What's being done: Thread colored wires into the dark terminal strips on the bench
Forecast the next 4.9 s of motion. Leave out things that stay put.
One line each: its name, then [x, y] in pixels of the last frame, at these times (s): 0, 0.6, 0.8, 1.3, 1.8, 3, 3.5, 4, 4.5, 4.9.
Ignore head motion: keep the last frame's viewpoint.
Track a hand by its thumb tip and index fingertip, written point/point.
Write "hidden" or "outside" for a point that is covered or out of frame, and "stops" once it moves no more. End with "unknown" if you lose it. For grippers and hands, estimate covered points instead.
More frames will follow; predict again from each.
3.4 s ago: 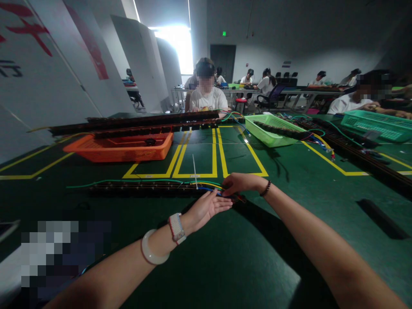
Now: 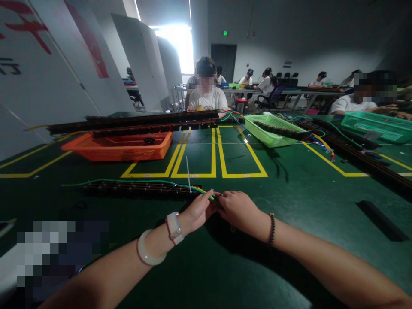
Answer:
right hand: [220, 207]/[221, 203] [228, 179]/[225, 180] [228, 182]/[225, 181] [222, 195]/[233, 198] [226, 205]/[229, 205] [226, 193]/[232, 197] [229, 206]/[237, 203] [234, 193]/[240, 195] [232, 190]/[239, 193] [224, 200]/[227, 197]

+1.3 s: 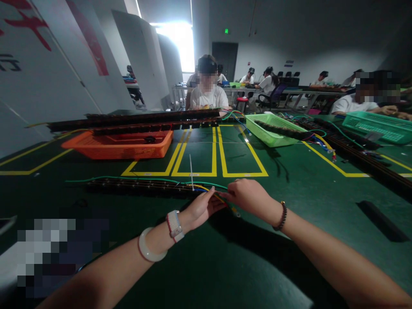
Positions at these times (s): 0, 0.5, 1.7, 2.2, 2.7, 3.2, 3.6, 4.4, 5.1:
left hand: [216, 188]/[222, 193] [217, 188]/[224, 194] [220, 192]/[225, 194] [218, 190]/[226, 194] [217, 188]/[226, 197] [217, 189]/[226, 197] [217, 189]/[224, 193] [225, 195]/[228, 210] [226, 196]/[229, 211]
right hand: [222, 194]/[233, 197] [227, 204]/[229, 204] [226, 192]/[233, 196] [229, 205]/[237, 202] [234, 192]/[240, 194] [232, 189]/[239, 192] [224, 199]/[227, 196] [228, 196]/[228, 197] [219, 196]/[215, 176]

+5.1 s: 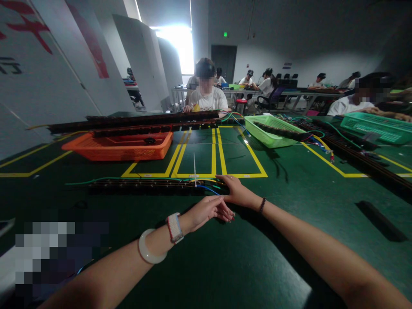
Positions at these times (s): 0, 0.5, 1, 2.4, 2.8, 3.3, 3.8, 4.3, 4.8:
left hand: [225, 196]/[229, 211] [225, 197]/[230, 212] [222, 196]/[229, 205] [219, 183]/[226, 185] [216, 184]/[223, 181] [216, 184]/[225, 182] [216, 185]/[224, 182] [215, 182]/[222, 178] [215, 182]/[222, 178]
right hand: [219, 197]/[215, 178] [216, 193]/[216, 188] [218, 182]/[219, 189] [219, 187]/[220, 193] [229, 199]/[228, 199] [235, 193]/[216, 189] [230, 193]/[219, 192] [222, 191]/[221, 194] [222, 193]/[223, 196]

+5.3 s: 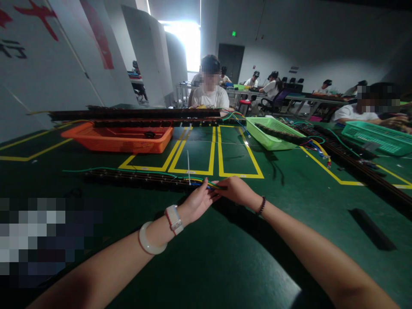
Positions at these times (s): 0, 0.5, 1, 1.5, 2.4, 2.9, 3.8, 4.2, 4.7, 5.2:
left hand: [209, 180]/[219, 181] [210, 180]/[212, 185] [210, 182]/[220, 179] [212, 181]/[222, 179] [209, 181]/[216, 183] [209, 180]/[216, 185] stops
right hand: [215, 190]/[217, 193] [217, 193]/[213, 191] [210, 193]/[212, 191] [212, 193]/[213, 196] [217, 195]/[215, 190] [225, 178]/[222, 175] [216, 189]/[226, 188] [221, 185]/[224, 187] [222, 186]/[222, 186] [222, 180]/[227, 183]

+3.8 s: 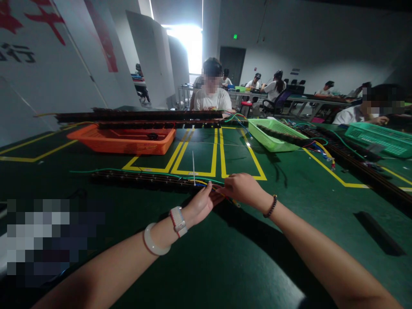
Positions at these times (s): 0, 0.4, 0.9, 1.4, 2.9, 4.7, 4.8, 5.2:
right hand: [219, 190]/[229, 190] [224, 186]/[227, 188] [225, 187]/[225, 188] [225, 182]/[230, 185] [219, 199]/[217, 193] [203, 230]/[193, 221] [206, 217]/[198, 211] [218, 188]/[215, 182]

